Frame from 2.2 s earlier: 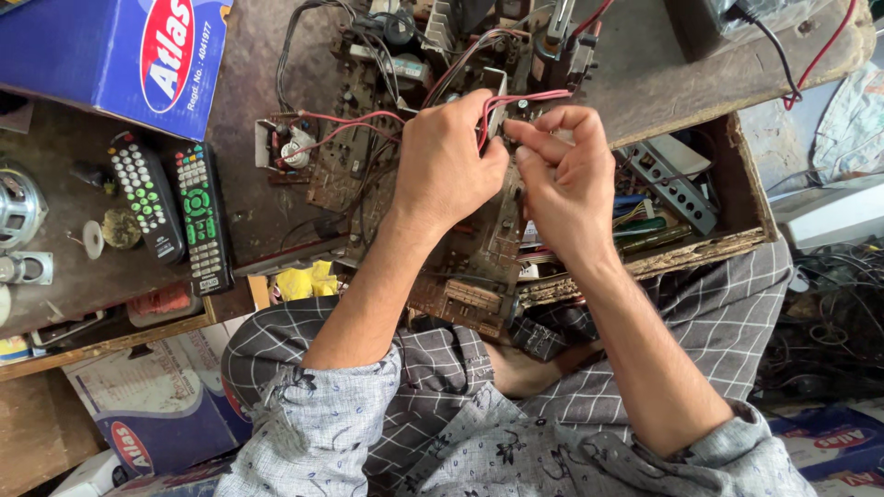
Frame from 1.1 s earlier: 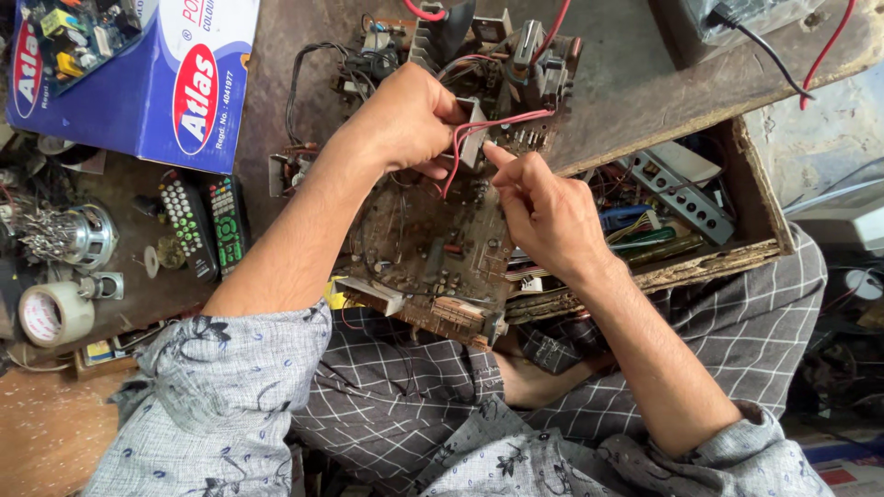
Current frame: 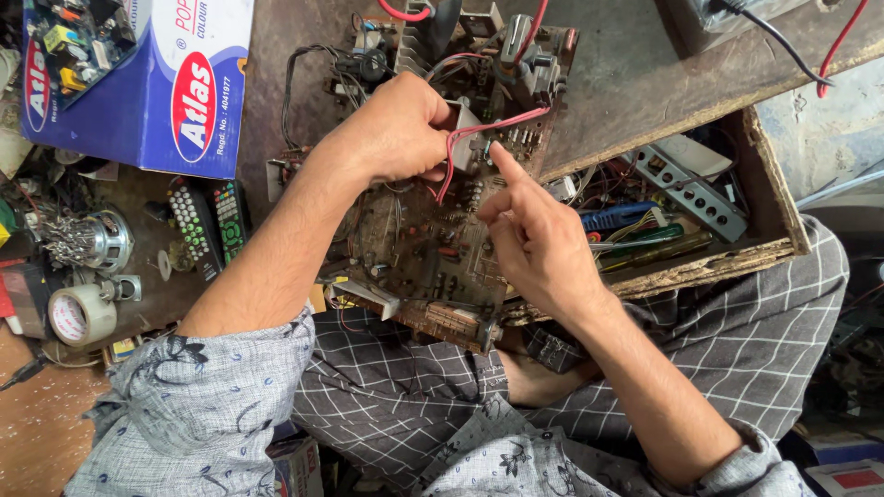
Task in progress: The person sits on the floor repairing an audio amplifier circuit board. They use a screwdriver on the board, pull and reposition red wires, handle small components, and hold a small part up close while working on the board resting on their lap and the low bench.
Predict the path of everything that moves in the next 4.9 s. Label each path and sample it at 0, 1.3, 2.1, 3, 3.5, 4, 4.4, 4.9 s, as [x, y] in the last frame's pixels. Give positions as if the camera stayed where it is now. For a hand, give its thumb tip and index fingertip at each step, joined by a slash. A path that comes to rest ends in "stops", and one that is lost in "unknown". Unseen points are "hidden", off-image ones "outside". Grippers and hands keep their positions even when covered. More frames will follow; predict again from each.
left hand: [461, 150]/[458, 153] [454, 142]/[451, 155] [455, 145]/[459, 155] [455, 146]/[453, 156] [443, 152]/[460, 158] [438, 150]/[461, 157] [431, 156]/[460, 159] [430, 170]/[466, 165]
right hand: [502, 222]/[495, 213] [469, 241]/[460, 230] [460, 243]/[458, 225] [445, 252]/[458, 230] [441, 268]/[449, 233] [440, 262]/[446, 226] [454, 263]/[460, 254] [464, 272]/[475, 256]

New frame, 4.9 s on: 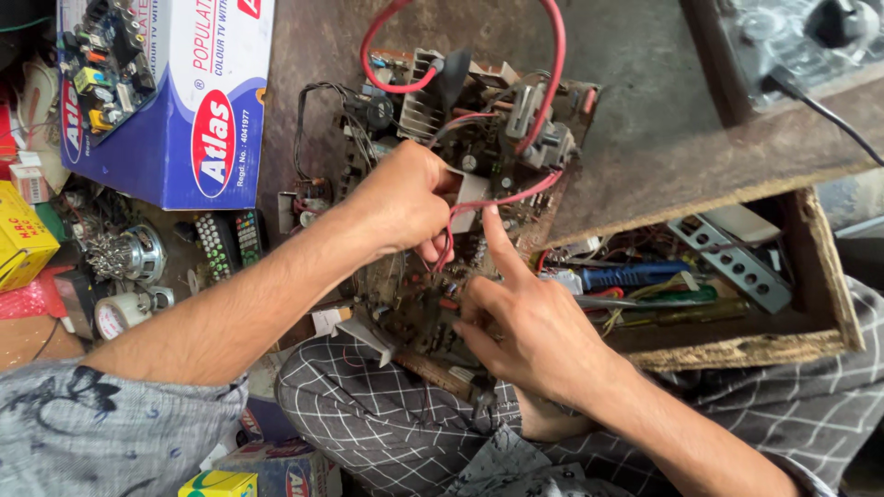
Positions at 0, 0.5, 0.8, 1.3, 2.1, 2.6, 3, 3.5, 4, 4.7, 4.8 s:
small black electronic component: hidden hidden hidden hidden hidden [526, 188] [556, 199] [534, 196] [654, 250] [670, 298] [678, 293]
left hand: [443, 217]/[482, 212] [439, 226]/[475, 215] [437, 226]/[471, 216] [436, 211]/[471, 206] [338, 449]/[394, 379] [342, 438]/[422, 361] [345, 443]/[425, 364] [349, 437]/[426, 361] [357, 433]/[422, 362] [365, 431]/[409, 360] [366, 430]/[407, 359]
right hand: [472, 332]/[483, 319] [475, 342]/[486, 320] [476, 344]/[483, 319] [483, 320]/[488, 300] [514, 180]/[529, 178] [530, 181]/[546, 192] [539, 188]/[547, 195] [538, 187]/[548, 201] [665, 257]/[687, 237] [685, 302]/[701, 270] [695, 288]/[710, 263]

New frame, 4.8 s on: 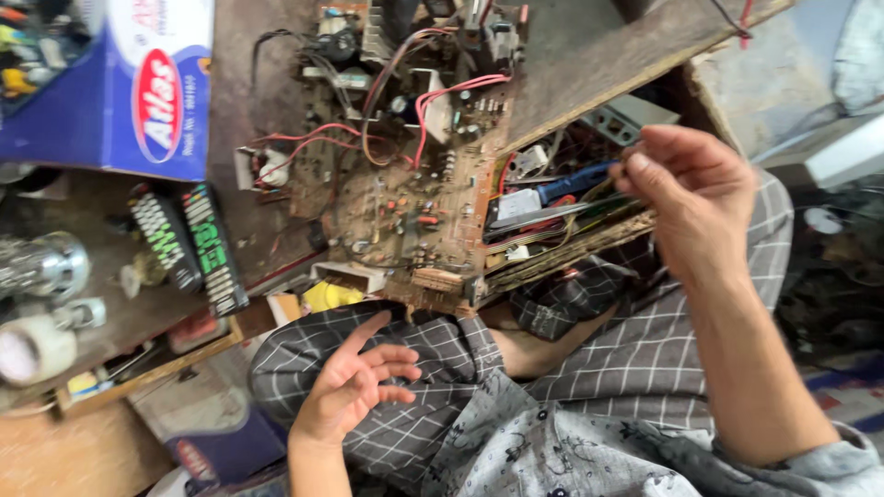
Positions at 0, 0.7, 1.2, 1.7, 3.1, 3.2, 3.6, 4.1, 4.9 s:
left hand: [359, 376]/[386, 315] [331, 357]/[372, 309] [326, 360]/[370, 321] [334, 355]/[368, 329] [414, 227]/[422, 135] [416, 226]/[421, 135] stops
right hand: [633, 156]/[640, 133] [563, 179]/[551, 163] [561, 176]/[550, 166] [558, 178]/[550, 164] [556, 181]/[550, 158] stops

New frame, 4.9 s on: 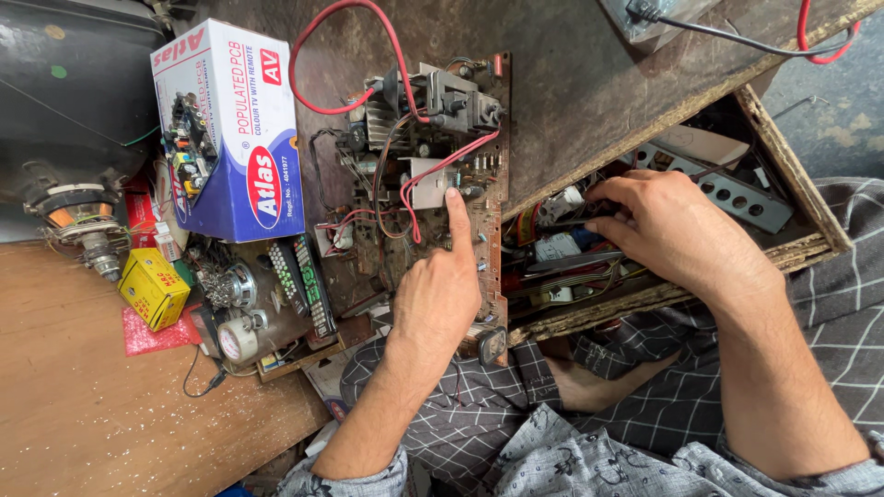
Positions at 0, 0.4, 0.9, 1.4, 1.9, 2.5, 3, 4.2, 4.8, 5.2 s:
large brown circuit board: [428, 206] [427, 204] [427, 204] [431, 200] [395, 187] [377, 223] [359, 238] [386, 211] [415, 200] [426, 201]
left hand: [456, 270]/[443, 192] [449, 281]/[426, 236] [466, 274]/[405, 235] [496, 256]/[392, 183] [445, 243]/[320, 127] [404, 285]/[297, 171] [378, 304]/[277, 205] [420, 267]/[307, 133] [459, 257]/[348, 147] [476, 258]/[390, 175]

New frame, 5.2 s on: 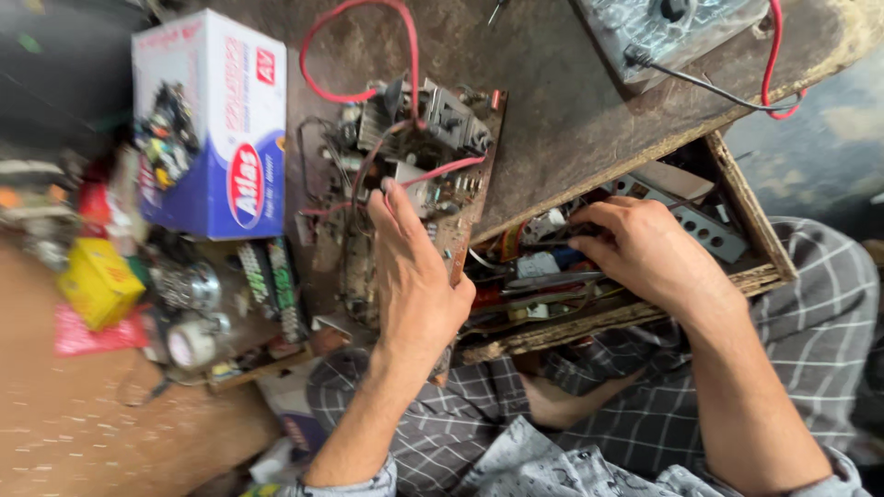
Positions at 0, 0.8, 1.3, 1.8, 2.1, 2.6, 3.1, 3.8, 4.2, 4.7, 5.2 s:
large brown circuit board: [414, 214] [365, 264] [352, 239] [348, 249] [372, 246] [403, 222] [383, 164] [401, 182] stops
small circuit board with white socket: [320, 228] [320, 228] [320, 228] [330, 219] [335, 221] [273, 245] [193, 297] [419, 309] [430, 315] stops
left hand: [459, 272]/[386, 185] [307, 333]/[279, 316] [342, 295]/[321, 279] [335, 235]/[323, 192] [348, 229]/[327, 207] [300, 250]/[280, 251] [251, 308]/[218, 314] [429, 343]/[324, 334] [452, 342]/[380, 335] [446, 343]/[343, 340] [451, 348]/[359, 346]
right hand: [576, 246]/[573, 222] [553, 257]/[564, 267] [383, 331]/[390, 308] [393, 341]/[393, 306] [442, 356]/[437, 320] [479, 329]/[468, 297] [448, 251]/[434, 224] [481, 302]/[472, 295] [477, 310]/[470, 296] [480, 326]/[473, 302] [477, 327]/[474, 306]

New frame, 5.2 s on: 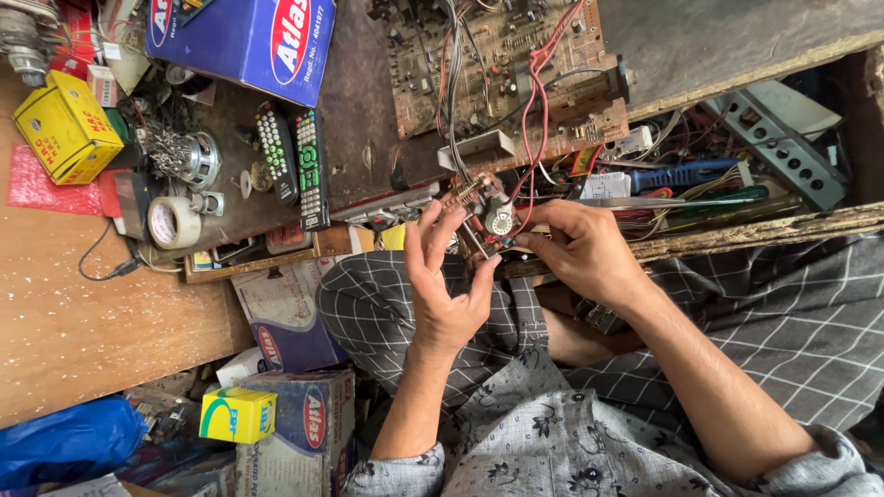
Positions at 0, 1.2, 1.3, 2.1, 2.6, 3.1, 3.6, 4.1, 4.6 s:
small circuit board with white socket: [488, 218] [494, 222] [494, 223] [487, 219] [492, 220] [425, 141] [422, 135] stops
left hand: [494, 254]/[411, 222] [505, 265]/[464, 250] [497, 259]/[484, 241] [472, 251]/[455, 237] [469, 246]/[483, 228] [403, 165]/[409, 153] [393, 153]/[402, 136] [385, 153]/[398, 150] [386, 155]/[397, 150]
right hand: [520, 241]/[521, 220] [531, 226]/[521, 203] [530, 227]/[520, 203] [525, 231]/[518, 208] [527, 231]/[519, 207] [543, 209]/[537, 185] [559, 211]/[539, 177] [544, 203]/[536, 180] [541, 201]/[535, 182]

